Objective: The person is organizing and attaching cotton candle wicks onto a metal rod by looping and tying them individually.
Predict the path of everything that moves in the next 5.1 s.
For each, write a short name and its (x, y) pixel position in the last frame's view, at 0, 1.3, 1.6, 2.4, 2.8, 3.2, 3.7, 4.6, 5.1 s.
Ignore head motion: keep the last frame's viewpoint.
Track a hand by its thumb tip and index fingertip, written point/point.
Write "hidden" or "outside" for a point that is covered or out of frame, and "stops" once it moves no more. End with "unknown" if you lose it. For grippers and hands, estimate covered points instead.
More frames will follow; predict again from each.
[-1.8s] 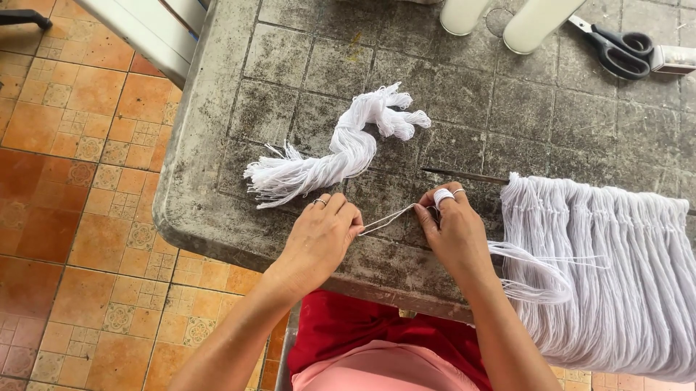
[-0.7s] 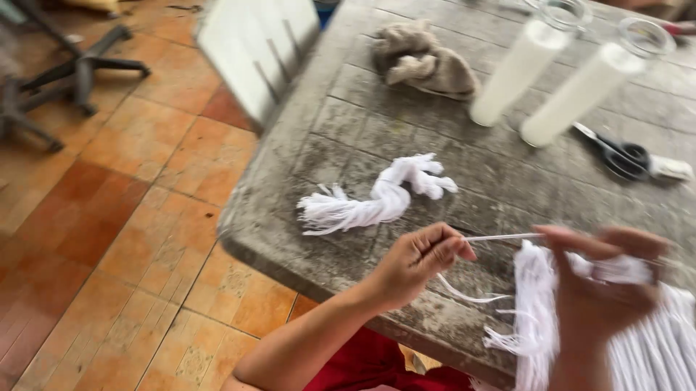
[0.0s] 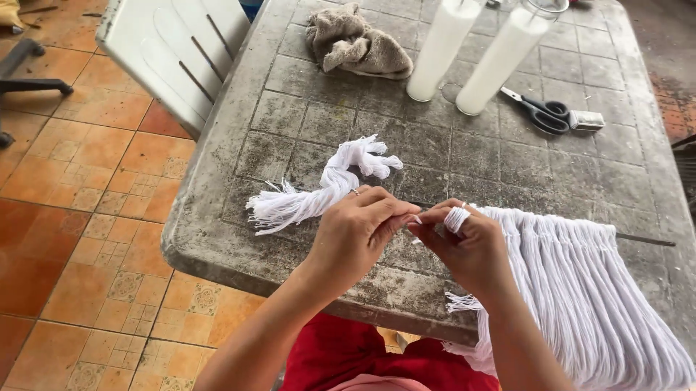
bunch of looped white wicks: (470, 261) (459, 262) (439, 264) (434, 262) (431, 264) (438, 261) (429, 262) (445, 262) (453, 246)
single white cotton wick: (415, 220) (455, 229) (446, 234) (441, 226) (422, 235) (426, 235) (428, 231) (440, 230) (456, 227)
left hand: (412, 212)/(413, 218) (454, 245)/(445, 242) (441, 227)/(434, 229) (438, 232)/(439, 212) (431, 217)/(432, 210) (434, 222)/(430, 218) (438, 217)/(436, 213) (436, 239)/(427, 244) (441, 232)/(438, 228)
right hand: (415, 232)/(415, 222) (452, 231)/(453, 228) (450, 241)/(447, 245) (451, 232)/(439, 234) (438, 239)/(431, 243) (446, 232)/(435, 232) (437, 237)/(430, 240) (450, 231)/(446, 226) (458, 239)/(460, 240)

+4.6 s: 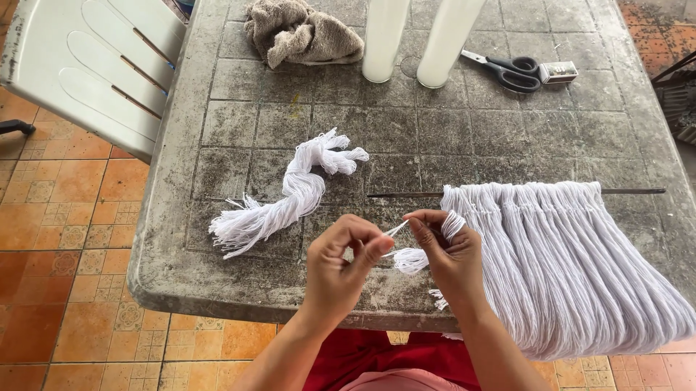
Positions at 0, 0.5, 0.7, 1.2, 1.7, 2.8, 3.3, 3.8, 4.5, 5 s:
twisted bundle of white cotton wicks: (302, 188) (302, 188) (302, 188) (302, 188) (302, 188) (310, 221) (311, 221) (305, 211) stops
bunch of looped white wicks: (410, 260) (405, 250) (399, 256) (412, 249) (415, 245) (426, 213) (474, 239) (456, 243) (473, 242) (471, 245)
single white cotton wick: hidden hidden hidden hidden hidden hidden (430, 221) (403, 246) (365, 253) (356, 272)
left hand: (386, 244)/(380, 249) (391, 235)/(388, 232) (391, 227)/(389, 222) (421, 241)/(415, 237) (402, 246)/(399, 266) (353, 186)/(359, 194) (359, 192)/(360, 190) (376, 209)/(398, 181) (333, 255)/(331, 251) (337, 273)/(328, 278)
right hand: (410, 226)/(407, 221) (408, 242)/(412, 242) (405, 265)/(419, 270) (461, 218)/(421, 198) (567, 211)/(554, 220) (371, 211)/(373, 201) (520, 207)/(531, 193) (433, 238)/(436, 232) (370, 267)/(374, 256) (373, 272)/(381, 272)

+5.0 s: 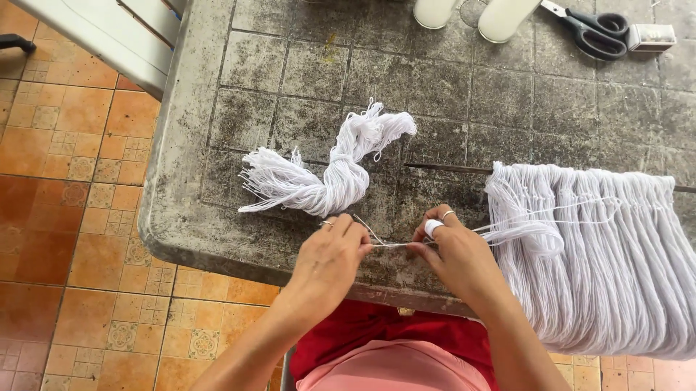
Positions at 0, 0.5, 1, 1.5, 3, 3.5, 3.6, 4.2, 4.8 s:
bunch of looped white wicks: (531, 231) (534, 232) (539, 228) (527, 241) (535, 213) (511, 231) (519, 238) (461, 255) (460, 255)
single white cotton wick: (391, 245) (387, 236) (402, 231) (445, 210) (416, 171) (424, 201) (427, 217) (425, 224) (449, 238)
left hand: (371, 244)/(361, 249) (349, 216)/(347, 221) (401, 227)/(389, 229) (445, 241)/(436, 205) (305, 163)/(306, 159) (412, 218)/(408, 217) (419, 241)/(416, 243) (437, 227)/(457, 220) (451, 217)/(446, 221)
right hand: (411, 247)/(418, 248) (415, 251)/(421, 252) (402, 238)/(400, 233) (437, 223)/(436, 222) (547, 186)/(554, 181) (432, 202)/(428, 195) (433, 209)/(432, 203) (449, 239)/(453, 221) (455, 225)/(455, 221)

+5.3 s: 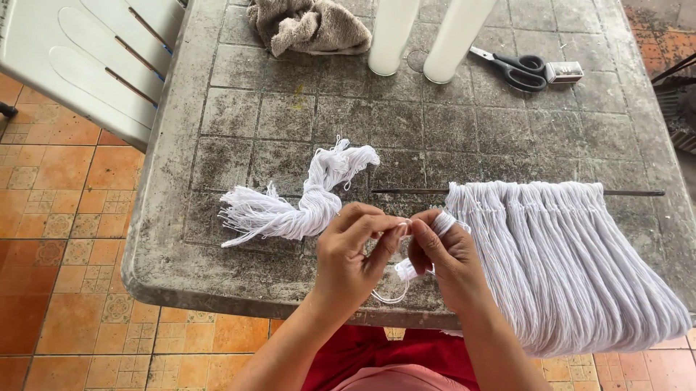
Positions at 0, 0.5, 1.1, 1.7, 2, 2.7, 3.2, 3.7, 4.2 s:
bunch of looped white wicks: (408, 268) (412, 267) (406, 268) (412, 261) (410, 261) (435, 250) (435, 241) (436, 237) (515, 232)
single white cotton wick: (400, 234) (389, 222) (388, 230) (397, 230) (396, 232) (409, 252) hidden hidden hidden
left hand: (398, 227)/(401, 225) (374, 217)/(377, 220) (380, 214)/(383, 220) (397, 221)/(391, 233) (397, 226)/(391, 236) (412, 271)/(399, 279) (416, 236)/(408, 230) (430, 254)/(412, 233) (349, 177)/(344, 150)
right hand: (417, 227)/(405, 233) (414, 228)/(407, 234) (391, 249)/(390, 244) (405, 240)/(396, 231) (396, 239)/(399, 239) (408, 236)/(413, 231) (446, 212)/(437, 235) (464, 209)/(434, 202) (581, 245)/(579, 258)

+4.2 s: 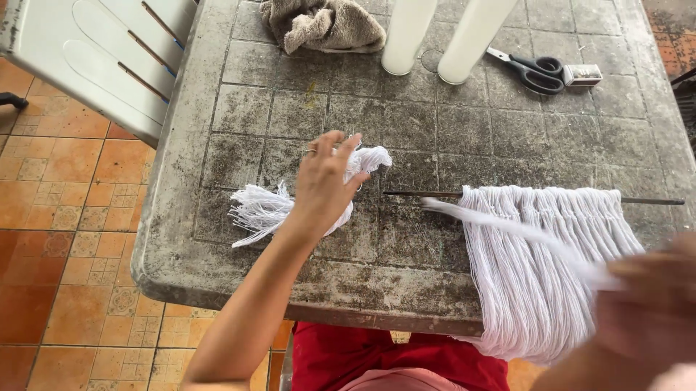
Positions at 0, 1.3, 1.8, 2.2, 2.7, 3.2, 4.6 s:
bunch of looped white wicks: (533, 238) (455, 270) (516, 279) (504, 252) (503, 252) (506, 251) (459, 218)
single white cotton wick: hidden (428, 293) (441, 233) (386, 231) (383, 234) (375, 229) (387, 222)
left hand: (360, 176)/(356, 148) (376, 173)/(378, 150) (359, 232)/(366, 211) (362, 247)/(368, 245) (372, 251)/(365, 246) (351, 231)/(339, 234) (371, 239)/(371, 236)
right hand: (602, 254)/(600, 267) (483, 325)/(484, 285) (553, 208)/(571, 220) (388, 236)/(395, 229) (395, 237)/(403, 239) (397, 237)/(403, 239) (400, 225)/(403, 216)

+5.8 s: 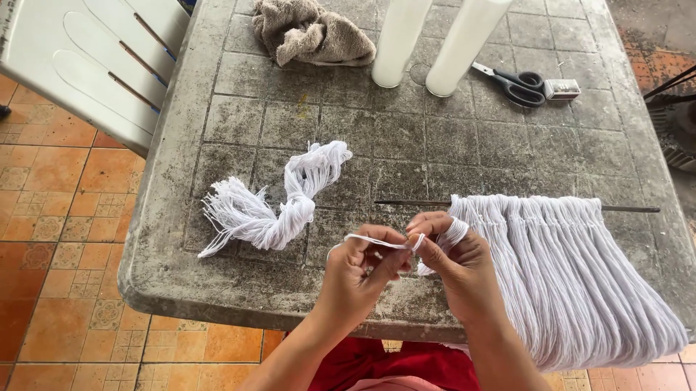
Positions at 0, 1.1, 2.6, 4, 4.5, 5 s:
bunch of looped white wicks: (434, 255) (435, 249) (429, 258) (429, 257) (427, 259) (407, 272)
single white cotton wick: (383, 242) (407, 237) (409, 243) (390, 238) (401, 246) (405, 255)
left hand: (407, 260)/(402, 247) (413, 274)/(413, 276) (399, 243)/(395, 242) (371, 236)/(363, 238) (385, 259)/(382, 247) (393, 237)/(381, 214)
right hand: (416, 243)/(416, 240) (407, 222)/(408, 219) (413, 253)/(413, 251) (409, 254)/(403, 260) (425, 241)/(399, 232) (417, 268)/(428, 272)

